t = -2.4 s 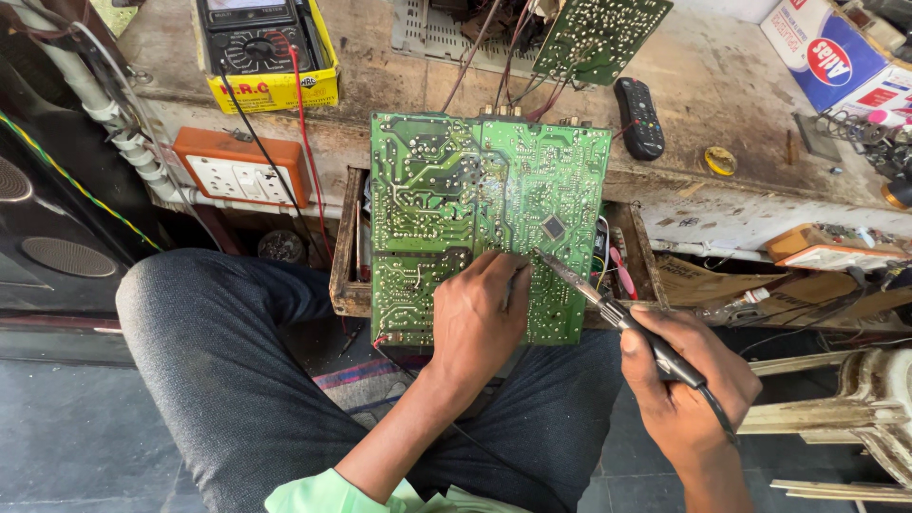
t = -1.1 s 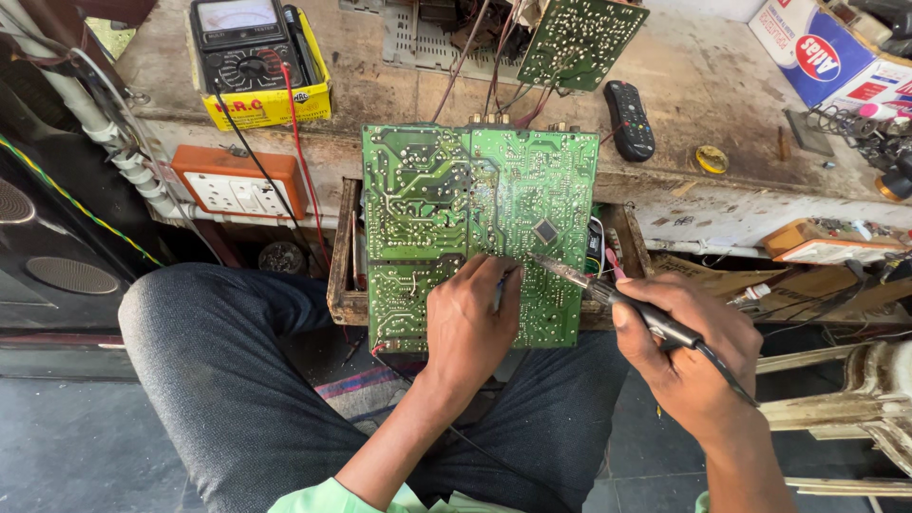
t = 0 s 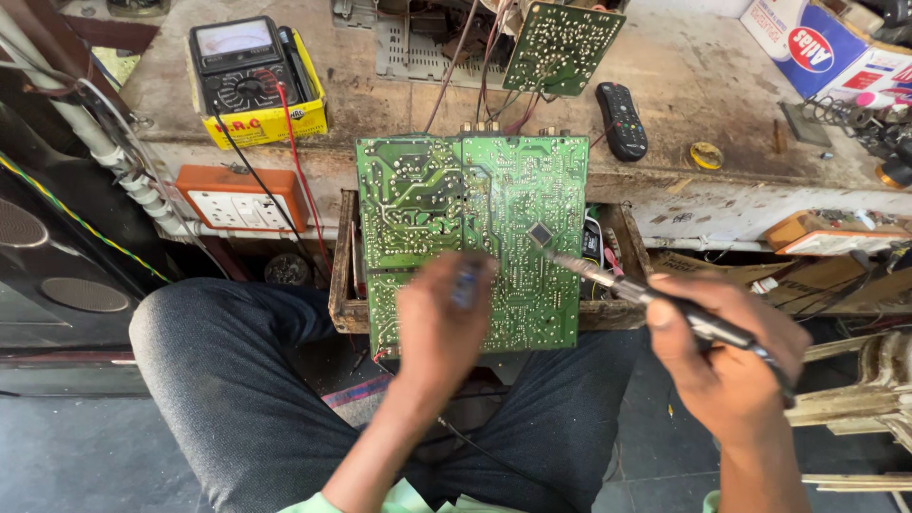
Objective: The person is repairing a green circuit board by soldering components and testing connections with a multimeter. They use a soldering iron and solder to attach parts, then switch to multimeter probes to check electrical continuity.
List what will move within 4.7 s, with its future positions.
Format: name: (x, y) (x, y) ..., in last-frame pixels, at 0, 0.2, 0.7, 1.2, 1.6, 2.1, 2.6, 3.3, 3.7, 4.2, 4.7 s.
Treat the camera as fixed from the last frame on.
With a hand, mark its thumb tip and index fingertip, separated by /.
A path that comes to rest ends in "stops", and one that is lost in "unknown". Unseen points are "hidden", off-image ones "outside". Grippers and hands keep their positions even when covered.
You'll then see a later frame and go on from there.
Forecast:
large green circuit board: (472, 244) (472, 244) (479, 231) (496, 236) (500, 231) (504, 233) (509, 230) (520, 234) (515, 234) (522, 233) (526, 230)
soldering iron: (638, 292) (646, 282) (586, 267) (579, 249) (575, 244) (569, 244) (572, 243) (590, 226) (617, 260) (628, 288) (618, 294)
small blue solder spool: (465, 285) (318, 250) hidden hidden hidden hidden (413, 236) (427, 241) (427, 242) (437, 238) (441, 238)
left hand: (479, 260)/(475, 257) (344, 219)/(342, 219) (357, 214)/(362, 222) (394, 215)/(410, 218) (405, 213)/(417, 221) (411, 213)/(417, 212) (423, 222)/(417, 202) (440, 220)/(433, 201) (439, 222)/(432, 204) (449, 219)/(440, 200) (454, 218)/(445, 199)
right hand: (651, 299)/(663, 276) (651, 287)/(664, 267) (570, 267)/(587, 252) (572, 242)/(586, 236) (574, 233)/(593, 230) (565, 234)/(583, 233) (570, 238)/(586, 236) (570, 226)/(584, 215) (621, 256)/(636, 245) (632, 293)/(656, 277) (617, 302)/(640, 286)

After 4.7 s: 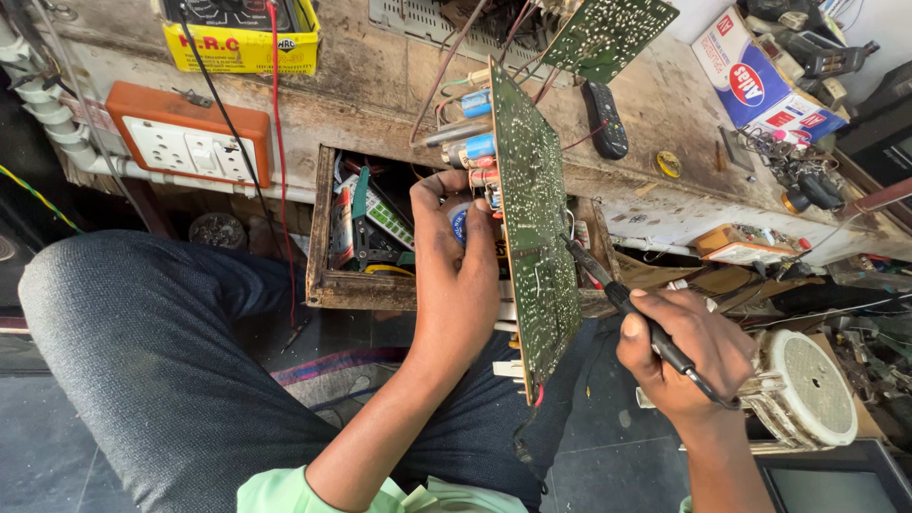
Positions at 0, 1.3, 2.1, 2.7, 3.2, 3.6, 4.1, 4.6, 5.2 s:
large green circuit board: (537, 228) (546, 240) (548, 243) (556, 259) (487, 220) (473, 211) (473, 212) (476, 210) (478, 221)
soldering iron: (627, 302) (639, 305) (610, 318) (659, 313) (624, 180) (548, 157) (539, 159) (530, 163) (509, 185)
small blue solder spool: (460, 224) (474, 234) (477, 236) (483, 250) hidden hidden hidden hidden hidden
left hand: (480, 204)/(471, 183) (495, 215)/(483, 187) (501, 216)/(488, 187) (507, 236)/(493, 202) (427, 183)/(422, 152) (374, 157)/(417, 151) (376, 157)/(412, 147) (380, 157)/(415, 145) (386, 158)/(419, 143)
right hand: (628, 309)/(649, 296) (646, 311)/(666, 299) (604, 315)/(619, 309) (676, 314)/(689, 298) (649, 133)/(648, 154) (537, 100)/(563, 121) (533, 108)/(554, 123) (514, 114)/(545, 128) (474, 155)/(514, 162)

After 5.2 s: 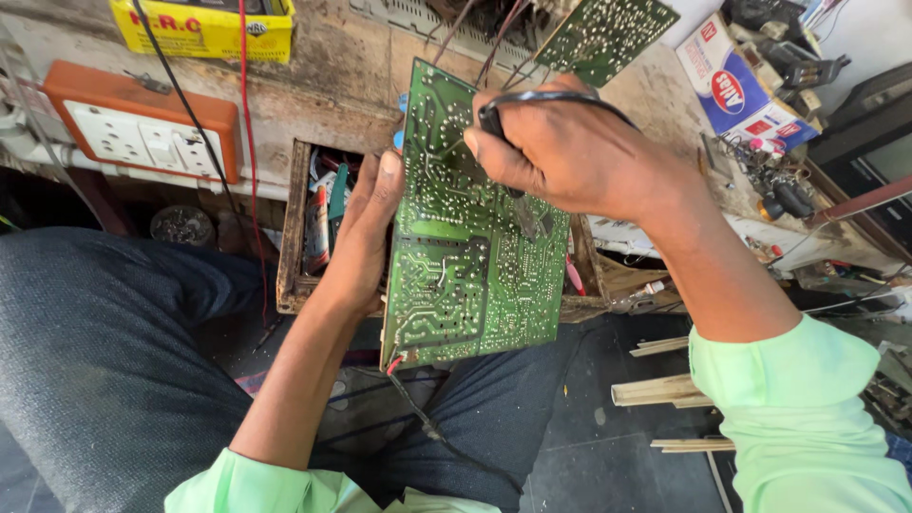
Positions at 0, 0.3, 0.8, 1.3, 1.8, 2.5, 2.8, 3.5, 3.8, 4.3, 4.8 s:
large green circuit board: (480, 222) (478, 228) (494, 222) (494, 219) (494, 219) (470, 212) (465, 232) (468, 246) (460, 242) stops
soldering iron: (513, 185) (599, 170) (589, 176) (568, 177) (555, 180) (663, 203) (692, 287) (605, 336) (599, 334) (592, 344) (602, 332)
left hand: (386, 156)/(417, 141) (391, 154)/(411, 131) (416, 151)/(435, 154) (422, 149)/(437, 156) (422, 149)/(439, 153) (375, 146)/(395, 144) (337, 168)/(366, 157) (346, 187)/(343, 158) (340, 190)/(347, 160) (340, 187)/(348, 162) (350, 184)/(356, 160)
right hand: (477, 154)/(518, 161) (555, 180)/(600, 188) (557, 188)/(594, 184) (532, 188)/(581, 188) (526, 195)/(559, 192) (672, 218)/(676, 184) (775, 318)/(738, 305) (648, 341)/(625, 341) (641, 337)/(617, 338) (640, 344)/(616, 349) (642, 339)/(621, 340)

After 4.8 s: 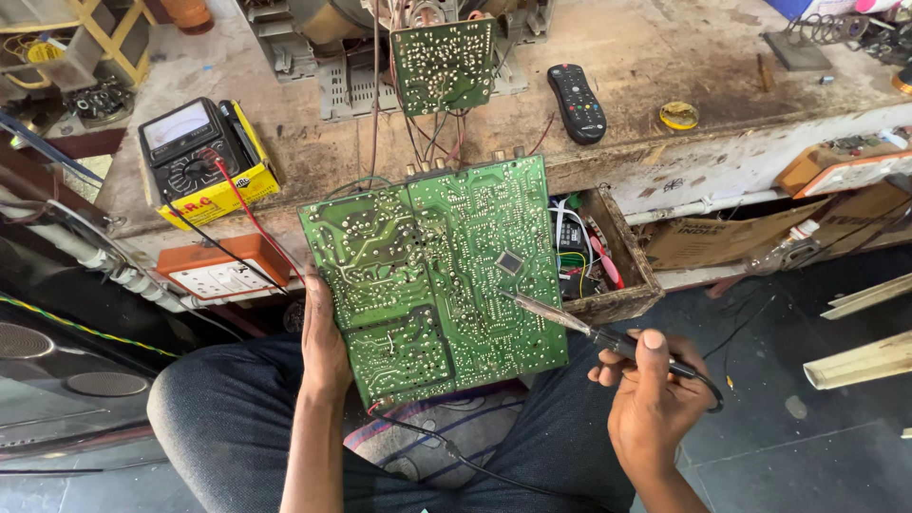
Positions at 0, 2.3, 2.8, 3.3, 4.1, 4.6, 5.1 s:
red multimeter probe: hidden hidden hidden (360, 496) outside (492, 484) (576, 300)
black multimeter probe: hidden hidden hidden hidden hidden (430, 501) (425, 381)
right hand: (651, 338)/(634, 341) (710, 467)/(697, 455) outside outside/(406, 477) outside (490, 483)/(502, 464) (565, 306)/(586, 277)

